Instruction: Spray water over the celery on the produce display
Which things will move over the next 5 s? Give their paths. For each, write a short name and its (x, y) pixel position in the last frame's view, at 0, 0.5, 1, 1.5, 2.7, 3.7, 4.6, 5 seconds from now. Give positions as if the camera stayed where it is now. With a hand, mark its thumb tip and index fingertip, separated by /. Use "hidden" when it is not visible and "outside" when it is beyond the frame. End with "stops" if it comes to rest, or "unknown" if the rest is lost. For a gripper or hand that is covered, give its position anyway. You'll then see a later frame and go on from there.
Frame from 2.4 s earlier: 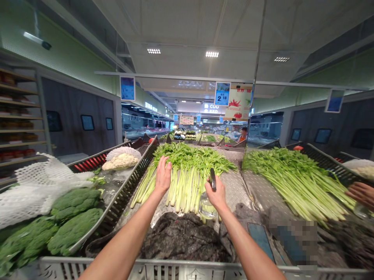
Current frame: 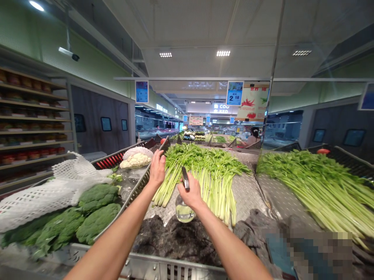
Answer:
clear spray bottle with black trigger: (185, 203) (203, 197) (220, 198) (234, 199) (235, 199) (208, 196) (182, 202) (167, 206)
left hand: (163, 156)/(164, 151) (177, 157)/(178, 152) (189, 161)/(189, 156) (200, 161)/(200, 156) (203, 164)/(202, 158) (182, 166)/(182, 161) (160, 168)/(162, 162) (151, 168)/(155, 163)
right hand: (182, 183)/(182, 181) (203, 178)/(202, 177) (219, 178)/(218, 177) (234, 181)/(233, 178) (235, 180)/(234, 179) (207, 179)/(207, 177) (182, 184)/(182, 182) (167, 187)/(168, 185)

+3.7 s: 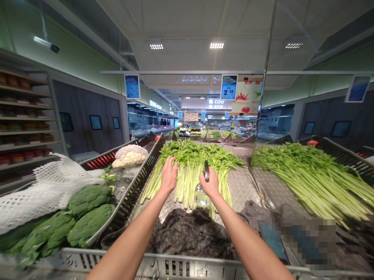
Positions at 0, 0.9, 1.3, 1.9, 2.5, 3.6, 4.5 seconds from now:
clear spray bottle with black trigger: (203, 192) (177, 200) (162, 204) (158, 206) (177, 201) (157, 201) (173, 200)
left hand: (176, 163)/(176, 158) (153, 166)/(156, 160) (144, 167)/(148, 161) (141, 167)/(146, 161) (160, 176)/(162, 169) (162, 193)/(162, 181) (178, 187)/(179, 181)
right hand: (202, 174)/(202, 173) (177, 181)/(177, 179) (162, 185)/(162, 183) (154, 187)/(158, 183) (176, 183)/(178, 179) (193, 180)/(200, 171) (218, 176)/(221, 171)

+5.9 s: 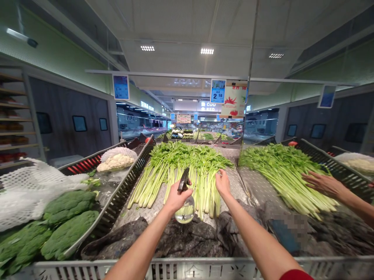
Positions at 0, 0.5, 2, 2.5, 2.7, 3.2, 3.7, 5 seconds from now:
clear spray bottle with black trigger: (185, 204) (193, 208) (169, 213) (155, 213) (151, 214) (141, 214) (149, 202) (167, 187)
left hand: (192, 190)/(192, 185) (202, 195)/(203, 188) (176, 198)/(178, 191) (162, 197)/(163, 191) (158, 198)/(158, 192) (148, 197)/(149, 192) (155, 187)/(154, 181) (171, 178)/(171, 173)
right hand: (217, 174)/(219, 169) (221, 174)/(222, 170) (211, 175)/(214, 170) (207, 175)/(209, 170) (205, 175)/(207, 169) (203, 174)/(205, 169) (205, 172)/(207, 167) (179, 180)/(183, 167)

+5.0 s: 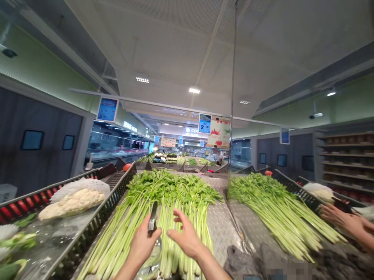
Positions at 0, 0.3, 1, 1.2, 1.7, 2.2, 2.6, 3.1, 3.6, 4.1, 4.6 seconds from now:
clear spray bottle with black trigger: (152, 245) (165, 233) (199, 241) (201, 243) (205, 242) (201, 243) (197, 240) (191, 235) (173, 235) (170, 238) (130, 242)
left hand: (158, 228)/(158, 221) (172, 219)/(172, 211) (169, 187)/(166, 175) (161, 200)/(158, 191) (159, 197)/(157, 188) (158, 198)/(155, 190) (157, 198)/(155, 190) (153, 196)/(150, 189) (164, 181)/(165, 168) (151, 178)/(148, 168) (123, 188)/(124, 181)
right hand: (170, 233)/(174, 210) (155, 231)/(164, 207) (199, 213)/(199, 207) (202, 213)/(202, 212) (209, 216)/(208, 212) (204, 216)/(203, 211) (199, 213)/(198, 208) (193, 214)/(192, 210) (178, 209)/(178, 205) (176, 211)/(176, 207) (139, 214)/(137, 210)

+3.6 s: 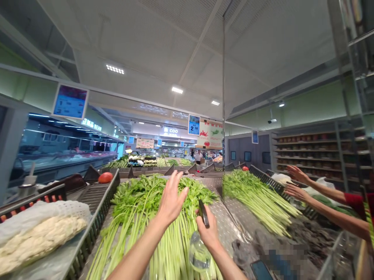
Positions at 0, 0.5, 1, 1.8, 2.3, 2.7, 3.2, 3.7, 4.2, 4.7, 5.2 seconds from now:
clear spray bottle with black trigger: (200, 245) (201, 250) (160, 270) (159, 277) (196, 248) (206, 250) (215, 248) (228, 264) (205, 261) outside outside
left hand: (185, 188)/(181, 173) (164, 186)/(156, 175) (128, 203)/(124, 194) (132, 203)/(129, 192) (150, 199)/(146, 190) (156, 200)/(152, 191) unknown
right hand: (200, 216)/(197, 211) (199, 218)/(197, 215) (161, 231)/(157, 228) (159, 241)/(154, 232) (194, 221)/(191, 214) (203, 219)/(200, 216) (212, 218)/(210, 214) (223, 227)/(221, 225) (203, 230)/(199, 221) (177, 245)/(174, 235) (143, 270)/(140, 256)

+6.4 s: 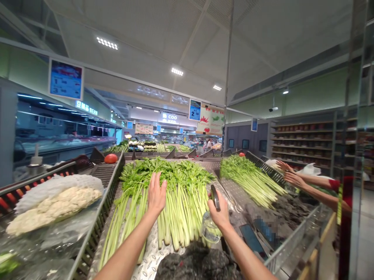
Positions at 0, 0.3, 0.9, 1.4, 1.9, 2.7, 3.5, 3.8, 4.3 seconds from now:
clear spray bottle with black trigger: (212, 222) (211, 221) (212, 225) (199, 220) (204, 226) (199, 246) (224, 228) (228, 227) (235, 223)
right hand: (212, 200)/(209, 195) (210, 199)/(209, 196) (212, 202)/(210, 198) (197, 200)/(194, 195) (200, 205)/(195, 197) (192, 219)/(188, 210) (219, 204)/(216, 199) (223, 202)/(220, 200) (230, 199)/(227, 197)

